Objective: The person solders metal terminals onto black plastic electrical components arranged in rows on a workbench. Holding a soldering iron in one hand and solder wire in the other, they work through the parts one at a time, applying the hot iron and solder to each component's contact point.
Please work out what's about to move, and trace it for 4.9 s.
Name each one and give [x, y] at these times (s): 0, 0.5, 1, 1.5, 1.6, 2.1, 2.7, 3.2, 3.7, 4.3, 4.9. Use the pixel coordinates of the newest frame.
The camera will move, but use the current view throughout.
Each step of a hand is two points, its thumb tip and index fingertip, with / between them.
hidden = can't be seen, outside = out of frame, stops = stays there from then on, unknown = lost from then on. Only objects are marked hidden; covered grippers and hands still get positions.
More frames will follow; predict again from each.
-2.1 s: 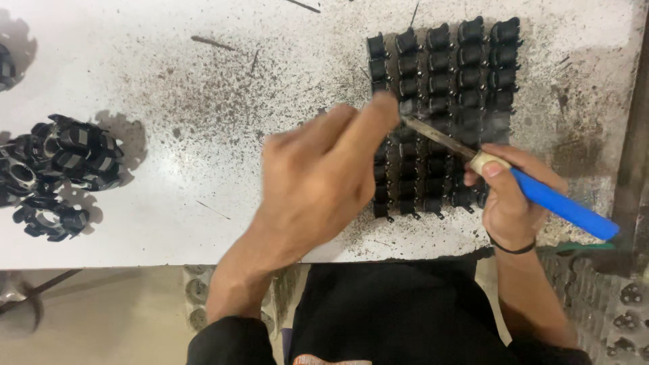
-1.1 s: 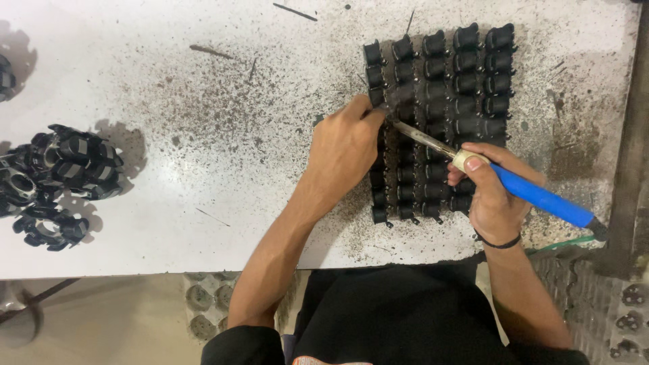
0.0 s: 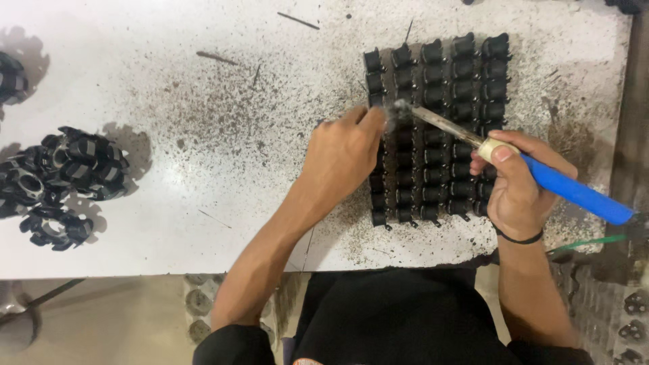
blue-handled soldering iron: [521, 163] [486, 159] [488, 154] [490, 154] [495, 153] [538, 137] [491, 124] [492, 121] [496, 120] [541, 105] [484, 99]
thin solder wire: [385, 114] [365, 103] [383, 100] [381, 99] [380, 97] [392, 101] [364, 83] [381, 79] [378, 76] [384, 75] [362, 59]
left hand: [372, 123]/[379, 121] [358, 108]/[374, 98] [367, 108]/[374, 106] [366, 107]/[375, 101] [368, 105]/[376, 99] [391, 99]/[386, 107] [363, 93]/[371, 84] [368, 85]/[374, 84] [369, 85]/[374, 81] [377, 79]/[376, 80] [358, 69]/[369, 61]
right hand: [499, 150]/[491, 141] [468, 145]/[465, 131] [470, 140]/[463, 129] [474, 139]/[470, 127] [473, 139]/[468, 127] [516, 121]/[507, 112] [470, 115]/[465, 101] [473, 109]/[464, 98] [477, 107]/[469, 96] [512, 91]/[505, 75] [460, 91]/[460, 75]

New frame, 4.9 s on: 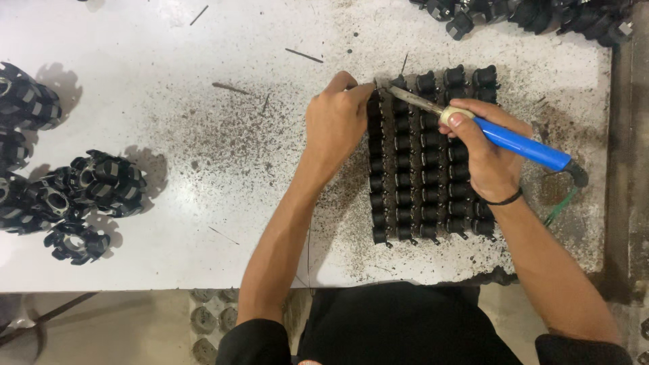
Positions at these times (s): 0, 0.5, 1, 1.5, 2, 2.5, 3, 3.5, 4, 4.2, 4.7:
blue-handled soldering iron: [478, 125] [484, 120] [490, 120] [481, 121] [517, 112] [502, 120] [509, 116] [512, 115] [549, 120] [514, 143] [512, 144]
thin solder wire: [363, 88] [379, 86] [378, 85] [378, 86] [382, 84] [386, 83] [403, 84] [400, 83] [393, 94] [391, 98] [403, 101]
left hand: [359, 97]/[370, 90] [370, 87]/[374, 87] [367, 93]/[372, 89] [368, 88]/[372, 87] [391, 18]/[401, 10] [389, 88]/[396, 82] [396, 84]/[397, 86] [393, 87]/[397, 84] [391, 86]/[389, 82] [390, 103]/[397, 97] [391, 106]/[399, 99]
right hand: [455, 117]/[454, 102] [462, 109]/[455, 99] [471, 107]/[463, 97] [461, 111]/[455, 99] [498, 100]/[492, 87] [479, 115]/[478, 100] [488, 107]/[481, 96] [493, 104]/[486, 93] [521, 109]/[513, 98] [492, 134]/[490, 120] [488, 134]/[488, 120]

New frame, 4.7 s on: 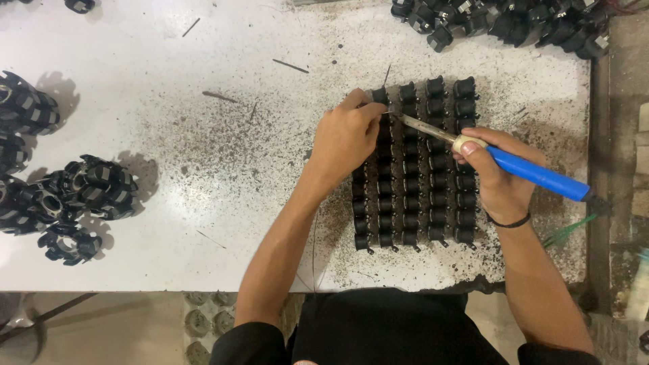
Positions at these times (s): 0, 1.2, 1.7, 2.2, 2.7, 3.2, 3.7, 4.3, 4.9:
blue-handled soldering iron: [491, 154] [495, 149] [499, 146] [492, 174] [496, 173] [499, 173] [500, 173] [498, 203] [498, 199]
thin solder wire: [386, 112] [386, 112] [388, 109] [375, 128] [388, 127] [389, 126] [387, 126] [378, 148] [391, 145]
left hand: [374, 116]/[382, 109] [377, 116]/[382, 113] [383, 109]/[381, 106] [375, 137]/[386, 127] [381, 134]/[387, 130] [384, 138]/[385, 134] [380, 134]/[385, 130] [375, 157]/[385, 146] [382, 160]/[392, 149]
right hand: [467, 145]/[467, 131] [478, 136]/[472, 126] [481, 137]/[474, 128] [471, 164]/[470, 149] [478, 158]/[471, 149] [479, 159]/[473, 153] [477, 160]/[473, 151] [479, 191]/[477, 181] [479, 186]/[474, 176]

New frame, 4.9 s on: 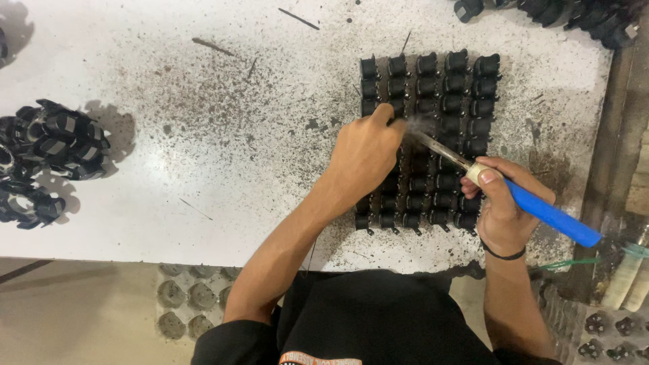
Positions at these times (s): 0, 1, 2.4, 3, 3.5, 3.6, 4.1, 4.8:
blue-handled soldering iron: [505, 187] [510, 187] [509, 207] [503, 209] [499, 232] [495, 233] stops
thin solder wire: [400, 122] [404, 121] [399, 143] [401, 141] [388, 160] [386, 162] [387, 166] [394, 164]
left hand: [388, 137]/[400, 127] [393, 129]/[395, 125] [391, 151]/[397, 146] [388, 150]/[392, 145] [381, 169]/[392, 158] [382, 170]/[394, 161] stops
right hand: [488, 172]/[482, 162] [488, 172]/[483, 160] [491, 193]/[482, 185] [486, 195]/[481, 185] [486, 220]/[480, 208] [478, 223]/[474, 208] stops

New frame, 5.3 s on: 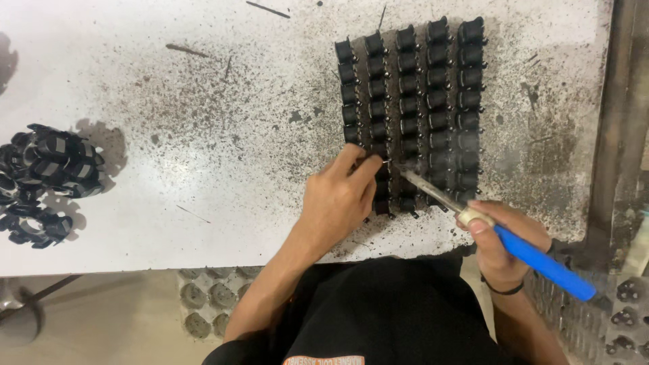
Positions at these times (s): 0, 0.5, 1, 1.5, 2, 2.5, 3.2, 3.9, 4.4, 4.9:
blue-handled soldering iron: [495, 230] [490, 230] [496, 228] [491, 233] [537, 222] [489, 212] [502, 253] [494, 243] [493, 250] [487, 257]
thin solder wire: [376, 162] [379, 168] [385, 167] [382, 167] [390, 169] [374, 150] [371, 184] [384, 187] stops
left hand: [369, 175]/[376, 159] [374, 180]/[383, 168] [373, 180]/[383, 167] [373, 177]/[382, 168] [367, 178]/[382, 166] [368, 164]/[380, 145] [363, 194]/[373, 175] [370, 204]/[382, 186] [373, 201]/[381, 186] [371, 198]/[383, 184]
right hand: [481, 221]/[479, 200] [474, 221]/[470, 205] [481, 219]/[474, 206] [473, 222]/[473, 205] [517, 212]/[518, 194] [467, 202]/[470, 186] [490, 242]/[483, 222] [479, 233]/[469, 220] [475, 240]/[468, 224] [469, 246]/[466, 226]

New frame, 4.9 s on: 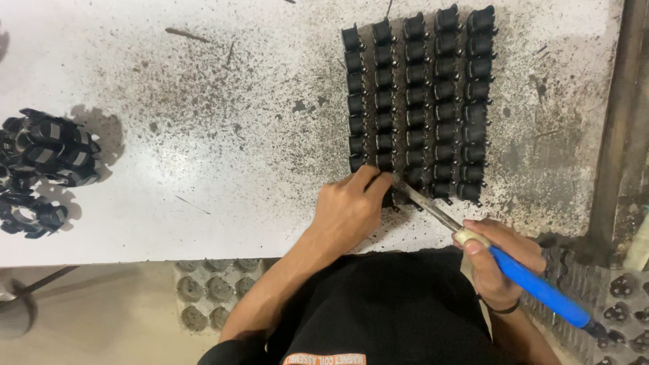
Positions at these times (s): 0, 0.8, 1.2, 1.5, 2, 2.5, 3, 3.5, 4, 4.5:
blue-handled soldering iron: [491, 251] [489, 273] [498, 263] [493, 267] [497, 271] [579, 262] [518, 277] [522, 279] [529, 270] [529, 276]
thin solder wire: [388, 177] [381, 203] [385, 201] [385, 200] [383, 201] [382, 211] [406, 203] [413, 200] stops
left hand: [374, 191]/[387, 176] [375, 216]/[385, 199] [376, 217]/[387, 199] [377, 213]/[387, 199] [375, 211]/[385, 199] [346, 226]/[373, 206] [388, 216]/[407, 199] [402, 218]/[412, 202] [407, 223]/[416, 203] [401, 217]/[414, 199]
right hand: [473, 240]/[470, 220] [470, 260]/[469, 239] [483, 251]/[474, 235] [476, 255]/[473, 235] [477, 256]/[476, 236] [563, 251]/[543, 231] [499, 260]/[494, 251] [502, 260]/[497, 250] [512, 253]/[500, 248] [510, 260]/[505, 254]

